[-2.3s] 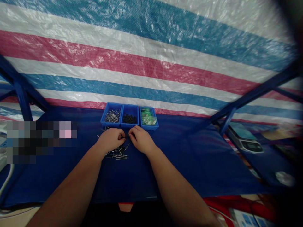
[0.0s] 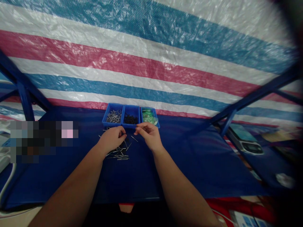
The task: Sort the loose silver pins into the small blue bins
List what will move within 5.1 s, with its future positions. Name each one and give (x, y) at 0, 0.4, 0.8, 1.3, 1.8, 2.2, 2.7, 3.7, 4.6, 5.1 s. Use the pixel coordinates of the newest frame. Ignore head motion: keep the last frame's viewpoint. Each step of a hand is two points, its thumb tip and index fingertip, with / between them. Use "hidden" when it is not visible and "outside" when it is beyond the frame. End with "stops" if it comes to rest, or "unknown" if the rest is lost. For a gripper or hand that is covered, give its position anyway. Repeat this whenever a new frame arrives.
silver pin: (134, 139) (134, 139) (134, 139) (134, 139) (134, 139) (134, 139) (134, 139) (134, 139) (134, 139) (132, 131)
small black pin: hidden hidden (126, 140) (128, 137) (130, 130) (133, 124) hidden hidden hidden hidden
small black pin: hidden hidden hidden hidden hidden hidden hidden (124, 138) (134, 121) hidden
left hand: (126, 135)/(125, 135) (125, 137)/(123, 137) (123, 137)/(123, 138) (122, 132)/(122, 133) (124, 131)/(124, 133) (125, 132)/(125, 134) (127, 131)/(127, 132) (121, 140)/(123, 139) (124, 140)/(126, 138) (123, 138)/(124, 138)
right hand: (137, 128)/(137, 126) (131, 136)/(127, 132) (129, 142)/(126, 140) (130, 138)/(127, 138) (132, 130)/(131, 130) (135, 128)/(132, 122) (133, 131)/(132, 131) (126, 141)/(126, 140) (135, 121)/(138, 115) (132, 131)/(131, 132)

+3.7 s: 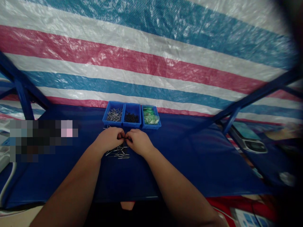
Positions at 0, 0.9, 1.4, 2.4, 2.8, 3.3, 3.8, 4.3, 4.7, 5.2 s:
silver pin: (135, 138) (135, 138) (132, 130) (128, 130) (129, 129) (119, 121) hidden hidden hidden hidden
small black pin: (125, 137) (134, 120) hidden hidden hidden hidden hidden hidden hidden hidden
left hand: (122, 139)/(124, 138) (124, 139)/(127, 137) (123, 137)/(125, 137) (125, 130)/(128, 129) (129, 128)/(129, 126) (120, 121)/(120, 128) (110, 136)/(114, 134) (108, 138)/(113, 135) (112, 137)/(115, 135) (113, 135)/(115, 133)
right hand: (127, 140)/(126, 139) (135, 120)/(139, 114) (132, 130)/(131, 131) (130, 133)/(128, 131) (131, 132)/(131, 132) (135, 127)/(134, 117) (132, 141)/(124, 138) (131, 140)/(129, 140) (132, 140)/(130, 140) (133, 138)/(132, 140)

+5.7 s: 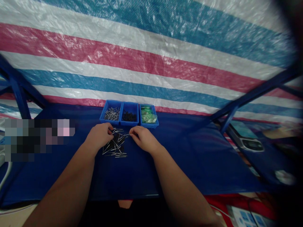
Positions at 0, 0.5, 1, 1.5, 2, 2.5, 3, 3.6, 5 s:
silver pin: (127, 135) (127, 137) (129, 134) (130, 130) (110, 117) hidden hidden hidden hidden
silver pin: hidden hidden hidden hidden (127, 138) (127, 138) (127, 139) (127, 138) (130, 132)
left hand: (111, 135)/(113, 131) (113, 118)/(111, 118) (116, 118)/(116, 116) (128, 131)/(128, 132) (110, 118)/(108, 116) (108, 119)/(110, 116) (107, 116)/(110, 113) (108, 122)/(111, 120) (113, 118)/(109, 108)

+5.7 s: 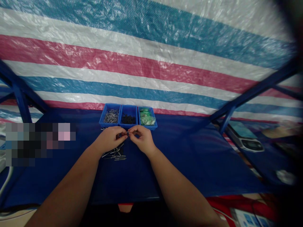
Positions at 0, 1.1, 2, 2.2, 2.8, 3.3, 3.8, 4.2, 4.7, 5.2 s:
silver pin: (128, 133) (111, 122) hidden hidden hidden hidden hidden hidden hidden hidden
silver pin: hidden hidden hidden hidden hidden hidden (125, 134) (127, 130) (110, 115) hidden
left hand: (126, 136)/(127, 137) (111, 122)/(111, 122) (113, 135)/(114, 136) (113, 134)/(113, 136) (114, 120)/(109, 128) (109, 112)/(107, 120) (123, 123)/(124, 122) (125, 132)/(125, 132) (110, 116)/(105, 121) (109, 116)/(106, 122)
right hand: (129, 134)/(130, 132) (128, 136)/(128, 134) (125, 141)/(125, 141) (126, 140)/(126, 141) (129, 138)/(128, 138) (129, 139)/(128, 139) (130, 135)/(127, 134) (131, 130)/(129, 130) (129, 138)/(126, 131) (128, 135)/(125, 135)

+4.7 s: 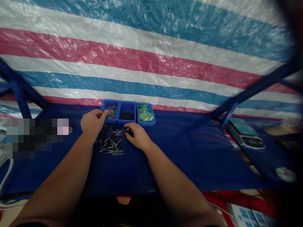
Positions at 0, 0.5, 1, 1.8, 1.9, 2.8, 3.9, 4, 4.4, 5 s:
silver pin: hidden hidden hidden (124, 119) (110, 109) hidden hidden hidden hidden hidden
silver pin: hidden hidden hidden hidden hidden (124, 130) (125, 126) (125, 127) (115, 114) hidden
left hand: (107, 112)/(103, 117) (106, 112)/(104, 118) (121, 127)/(120, 128) (119, 121)/(121, 121) (111, 113)/(111, 113) (122, 128)/(122, 127) (122, 127)/(124, 126) (122, 127)/(124, 128) (114, 116)/(114, 118) (114, 118)/(113, 120)
right hand: (127, 133)/(124, 127) (126, 131)/(124, 131) (128, 132)/(127, 132) (129, 129)/(128, 123) (128, 131)/(126, 128) (128, 130)/(127, 130) (129, 128)/(127, 129) (128, 129)/(126, 128) (127, 130)/(127, 122) (122, 132)/(121, 132)

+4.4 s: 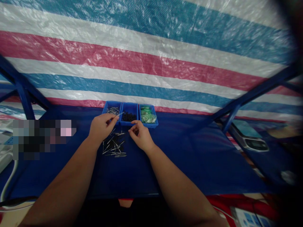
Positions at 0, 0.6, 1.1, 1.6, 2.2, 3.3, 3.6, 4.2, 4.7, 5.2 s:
silver pin: hidden hidden (125, 131) (123, 119) (113, 115) hidden hidden hidden hidden hidden
silver pin: hidden hidden hidden hidden (123, 134) (127, 127) (127, 123) (113, 115) hidden hidden
small black pin: hidden hidden hidden hidden hidden hidden hidden (127, 136) (131, 122) hidden
left hand: (118, 118)/(117, 119) (117, 120)/(115, 121) (123, 128)/(124, 127) (119, 119)/(120, 119) (111, 117)/(112, 116) (123, 127)/(125, 128) (123, 126)/(124, 126) (112, 117)/(112, 116) (114, 118)/(114, 117) (119, 130)/(121, 131)
right hand: (130, 131)/(130, 124) (125, 133)/(124, 133) (129, 131)/(128, 132) (129, 130)/(129, 126) (126, 135)/(125, 135) (132, 128)/(130, 129) (132, 127)/(131, 123) (131, 138)/(127, 137) (132, 123)/(133, 120) (125, 149)/(123, 148)

